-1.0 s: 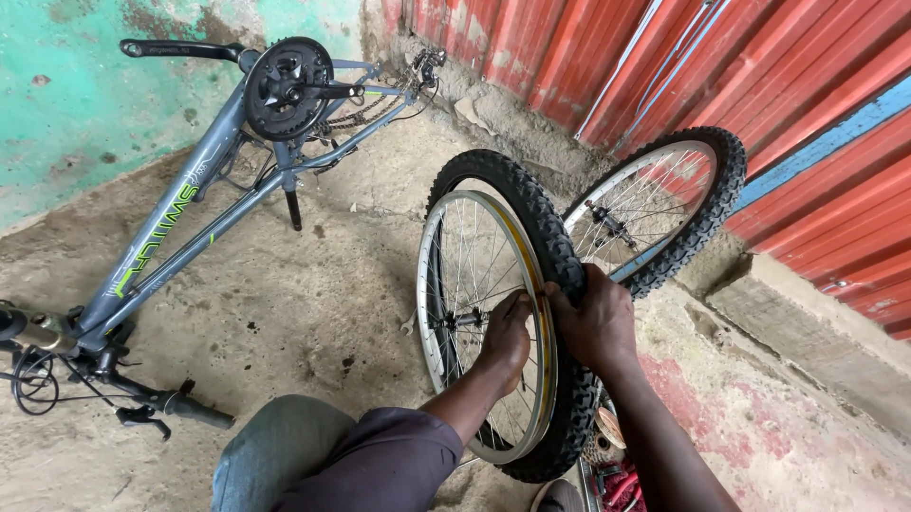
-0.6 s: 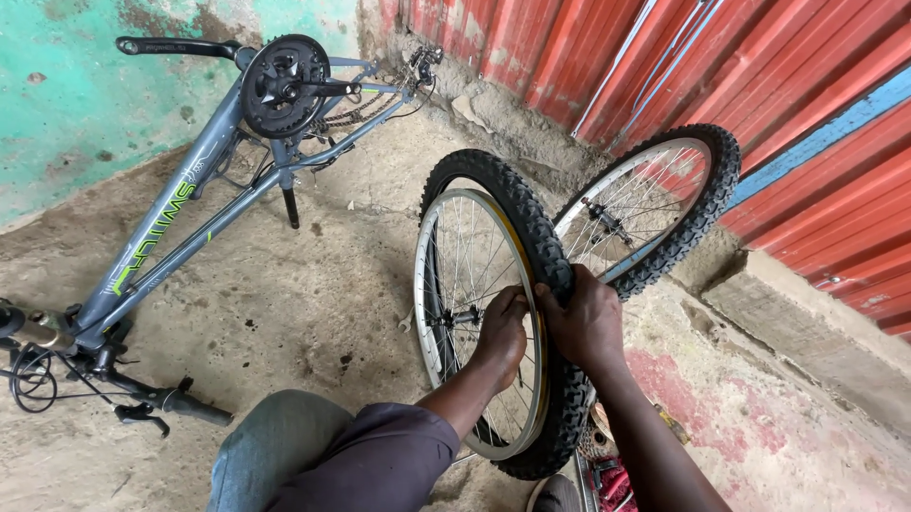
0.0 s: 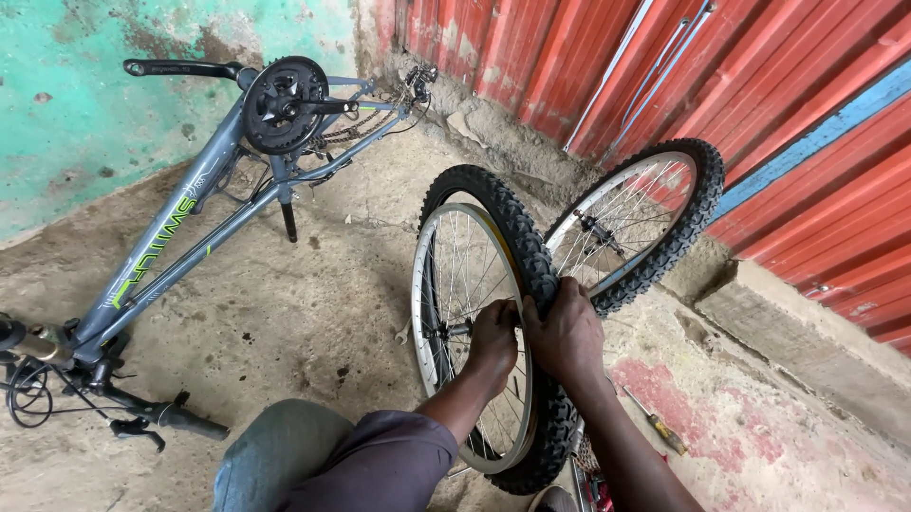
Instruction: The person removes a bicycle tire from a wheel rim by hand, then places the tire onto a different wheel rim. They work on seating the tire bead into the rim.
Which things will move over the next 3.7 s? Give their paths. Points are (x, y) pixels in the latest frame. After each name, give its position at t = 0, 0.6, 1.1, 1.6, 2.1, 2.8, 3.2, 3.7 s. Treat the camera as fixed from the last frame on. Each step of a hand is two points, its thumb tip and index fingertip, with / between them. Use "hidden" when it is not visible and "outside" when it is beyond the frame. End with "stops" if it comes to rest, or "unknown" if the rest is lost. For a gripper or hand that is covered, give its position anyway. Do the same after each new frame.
bicycle wheel with loose knobby tire: (492, 327) (487, 334) (480, 332) (470, 322) (459, 307) (528, 360) (518, 349) (512, 325)
left hand: (513, 305)/(526, 314) (487, 299)/(475, 282) (497, 285)/(477, 281) (500, 263)/(476, 253) (523, 273)/(492, 234) (607, 377)/(576, 342) (597, 372)/(570, 332) (582, 308)/(547, 248)
right hand: (525, 304)/(555, 300) (510, 308)/(539, 303) (496, 317)/(523, 310) (523, 315)/(538, 297) (538, 343)/(570, 264) (559, 286)/(578, 274) (561, 293)/(582, 263) (669, 258)/(611, 223)

